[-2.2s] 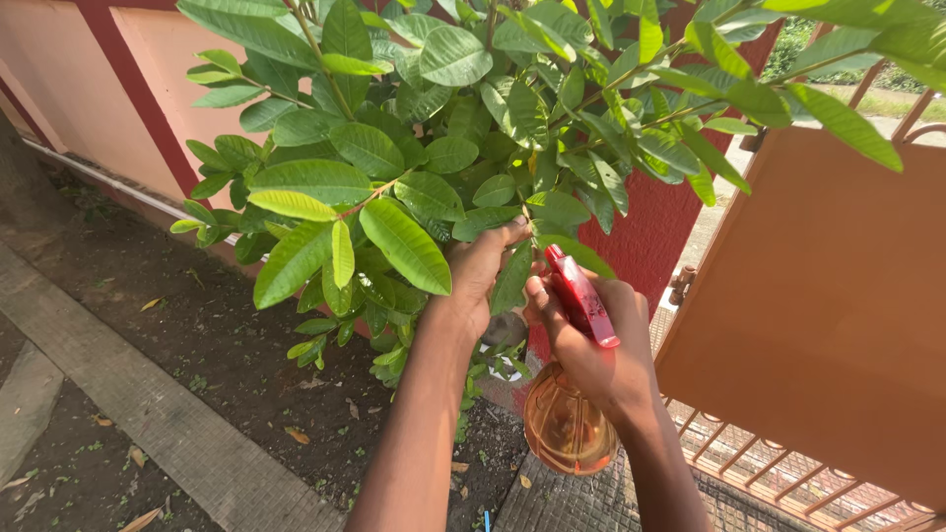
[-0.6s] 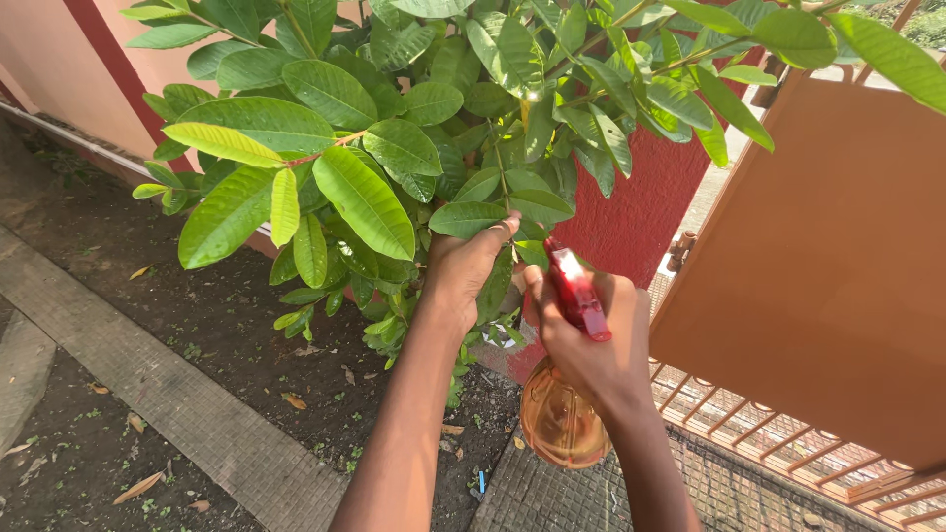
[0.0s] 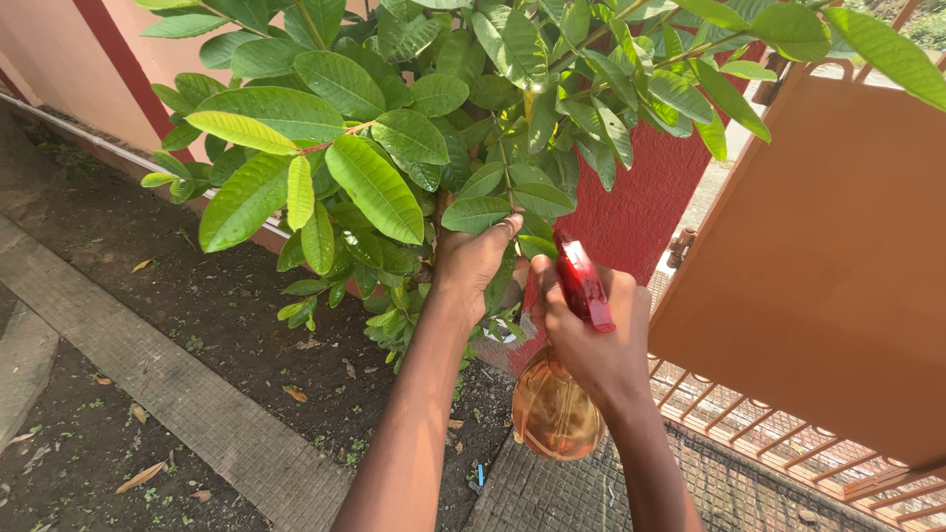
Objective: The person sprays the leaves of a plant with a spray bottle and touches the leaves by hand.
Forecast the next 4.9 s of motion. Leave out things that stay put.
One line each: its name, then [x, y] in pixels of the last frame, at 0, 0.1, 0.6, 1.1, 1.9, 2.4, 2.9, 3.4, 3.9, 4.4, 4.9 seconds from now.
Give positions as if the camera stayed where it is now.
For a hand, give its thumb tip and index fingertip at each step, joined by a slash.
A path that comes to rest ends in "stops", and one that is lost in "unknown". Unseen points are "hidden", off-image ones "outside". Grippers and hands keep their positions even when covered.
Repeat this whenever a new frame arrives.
amber spray bottle with red trigger head: [563, 359] [562, 364] [555, 366] [552, 362] [560, 379] [563, 378] [562, 372] [551, 411] [574, 416] [583, 407] [572, 394]
left hand: [519, 219]/[482, 168] [518, 221]/[488, 176] [507, 216]/[499, 190] [501, 215]/[503, 208] [507, 220]/[489, 190] [507, 227]/[508, 213] [506, 229]/[503, 208] [511, 232]/[494, 202] [508, 232]/[513, 229] [501, 230]/[508, 221] [499, 236]/[498, 228]
right hand: [539, 264]/[544, 301] [541, 264]/[539, 285] [552, 256]/[538, 300] [546, 249]/[538, 289] [552, 273]/[550, 312] [547, 281]/[551, 322] [544, 282]/[549, 308] [513, 315]/[523, 359] [546, 339]/[550, 384] [569, 317]/[565, 363] [550, 314]/[555, 347]

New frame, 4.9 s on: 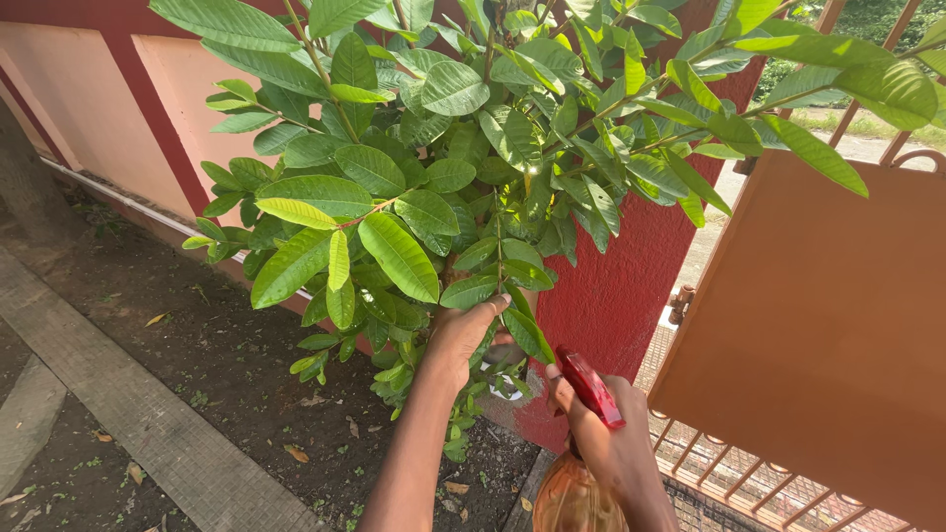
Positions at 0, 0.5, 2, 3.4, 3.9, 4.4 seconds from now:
amber spray bottle with red trigger head: [579, 458] [579, 451] [578, 430] [564, 453] [573, 462] [581, 462]
left hand: [506, 300]/[505, 291] [512, 308]/[503, 283] [454, 221]/[464, 220] [355, 320]/[411, 239] [463, 277]/[445, 261] [457, 284]/[455, 261]
right hand: [555, 377]/[562, 409] [549, 361]/[554, 398] [540, 330]/[549, 364] [520, 379]/[534, 403] [538, 408]/[554, 376] [524, 403]/[542, 389]

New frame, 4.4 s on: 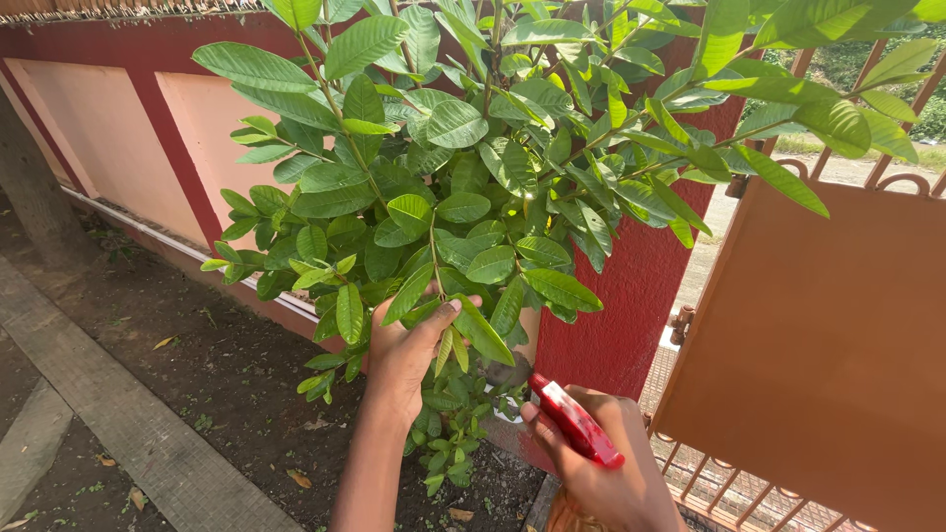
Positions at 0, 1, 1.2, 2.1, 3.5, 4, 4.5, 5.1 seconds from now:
amber spray bottle with red trigger head: [579, 470] [568, 457] [569, 455] [572, 421] [584, 430] [583, 444] [554, 438] [574, 439]
left hand: [459, 303]/[457, 281] [441, 305]/[439, 287] [443, 309]/[438, 290] [425, 319]/[457, 323] [435, 264]/[436, 252] [426, 268]/[420, 261] [434, 275]/[429, 264] [448, 277]/[442, 267]
right hand: [525, 415]/[541, 401] [517, 416]/[549, 396] [524, 418]/[533, 410] [542, 339]/[551, 373] [536, 343]/[559, 349] [533, 357]/[544, 372] [514, 352]/[514, 355] [536, 351]/[552, 381]

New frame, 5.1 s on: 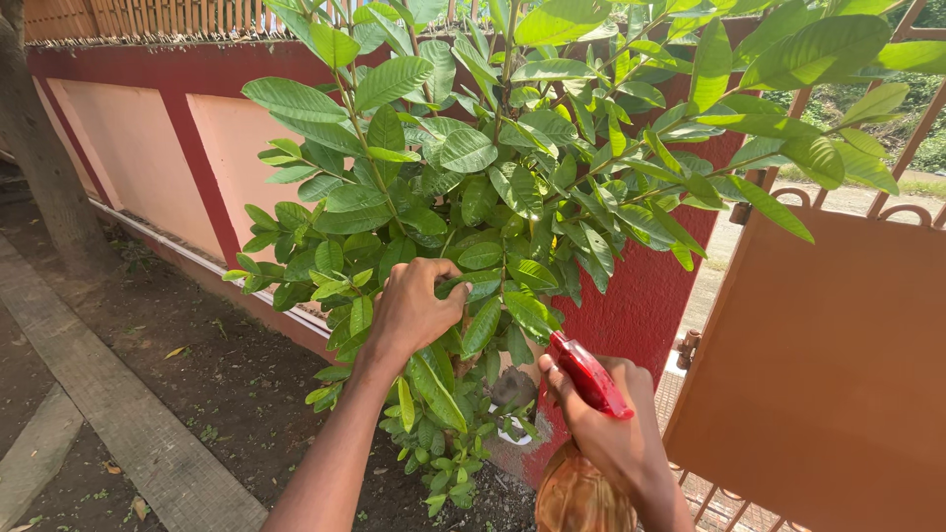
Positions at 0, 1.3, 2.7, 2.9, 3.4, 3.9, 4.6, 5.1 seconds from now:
amber spray bottle with red trigger head: [584, 451] [668, 454] [614, 367] [619, 371] [619, 374] [624, 374] [626, 397] [631, 412]
left hand: [465, 289]/[459, 280] [482, 269]/[463, 247] [538, 308]/[526, 293] [533, 315]/[511, 303] [531, 311]/[507, 292] [526, 316]/[499, 305] [506, 327]/[488, 321] [503, 340]/[485, 332]
right hand: [548, 363]/[563, 394] [635, 384]/[649, 414] [587, 318]/[599, 338] [583, 319]/[598, 336] [581, 317]/[578, 326] [586, 322]/[596, 332] [590, 338]/[601, 349] [595, 359]/[608, 375]

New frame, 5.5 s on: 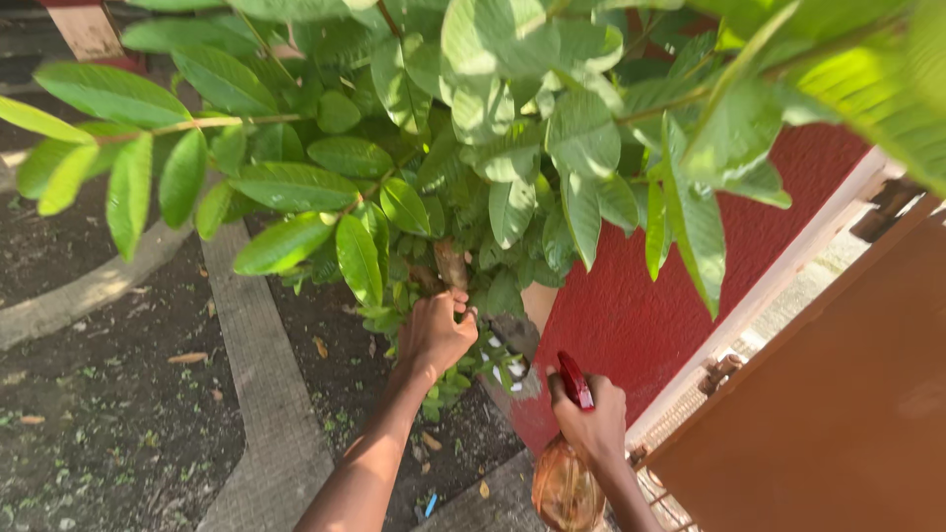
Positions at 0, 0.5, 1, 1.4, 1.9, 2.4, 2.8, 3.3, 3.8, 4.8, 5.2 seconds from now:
amber spray bottle with red trigger head: [569, 451] [570, 468] [562, 477] [547, 478] [506, 459] [490, 457] [486, 444] [476, 453] [488, 459] [487, 440] [477, 440]
left hand: [470, 316]/[463, 298] [447, 340]/[441, 329] [412, 349]/[410, 338] [412, 368]/[411, 360] [412, 390]/[416, 383] [418, 392]/[415, 384] [416, 393]/[410, 395] [413, 401]/[408, 402] [393, 410]/[389, 410] [429, 391]/[422, 388] [398, 395]/[390, 394]
right hand: [552, 370]/[571, 400] [548, 392]/[563, 416] [544, 403]/[549, 422] [524, 416]/[532, 418] [485, 412]/[498, 400] [473, 407]/[472, 413] [462, 400]/[464, 408] [454, 413]/[455, 422] [453, 419]/[458, 431] [466, 400]/[471, 411] [450, 400]/[456, 414]

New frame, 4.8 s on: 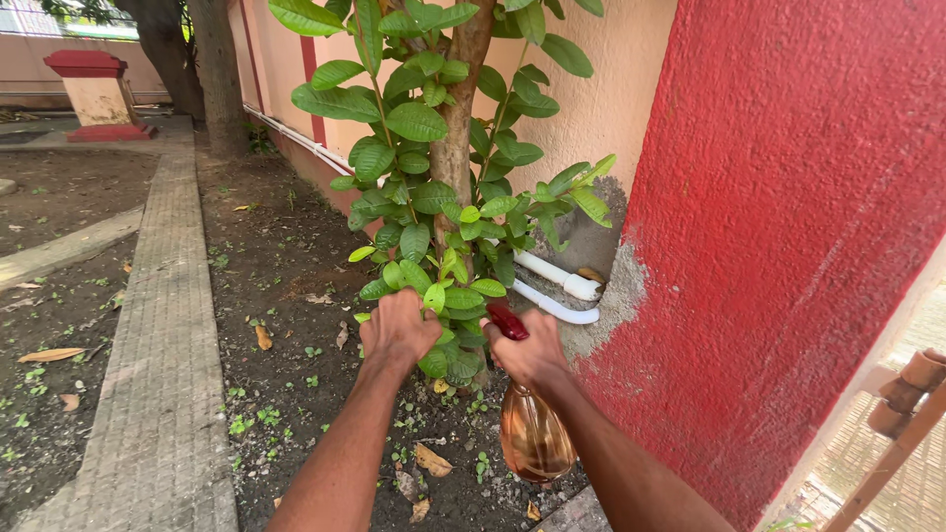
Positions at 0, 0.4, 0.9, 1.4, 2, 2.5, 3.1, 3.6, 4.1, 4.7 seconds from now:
amber spray bottle with red trigger head: [529, 399] [513, 402] [552, 418] [561, 403] [518, 400] [555, 421] [570, 413] [522, 404] [522, 401] [529, 404]
left hand: [430, 319]/[419, 319] [379, 324]/[367, 327] [385, 324]/[371, 329] [403, 323]/[391, 331] [396, 323]/[381, 324] [396, 324]/[382, 327] [392, 326]/[384, 328] stops
right hand: [491, 327]/[499, 352] [464, 331]/[475, 358] [501, 349]/[507, 370] [526, 332]/[534, 359] [470, 329]/[475, 354] [496, 352]/[504, 376] [517, 352]/[536, 364] [475, 344]/[489, 353] stops

